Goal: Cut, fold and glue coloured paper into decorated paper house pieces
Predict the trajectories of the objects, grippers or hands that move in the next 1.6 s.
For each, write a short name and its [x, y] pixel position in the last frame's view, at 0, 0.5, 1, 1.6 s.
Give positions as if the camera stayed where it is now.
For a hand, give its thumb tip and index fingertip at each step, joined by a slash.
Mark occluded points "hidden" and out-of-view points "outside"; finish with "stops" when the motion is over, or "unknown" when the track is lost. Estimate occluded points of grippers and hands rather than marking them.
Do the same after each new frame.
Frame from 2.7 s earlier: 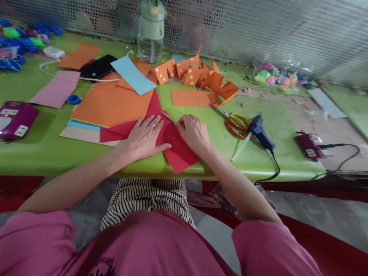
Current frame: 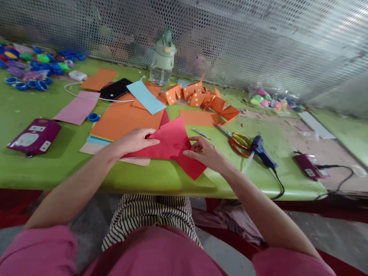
red rectangular paper piece: [190, 159] [172, 97] [146, 85] [95, 79]
large red angular paper sheet: [161, 143] [159, 137] [163, 135] [169, 126]
left hand: [161, 141]/[155, 143] [154, 133]/[147, 137] [154, 133]/[146, 136] [157, 125]/[155, 129]
right hand: [182, 151]/[188, 143] [176, 96]/[178, 102] [150, 79]/[152, 78] [184, 126]/[187, 127]

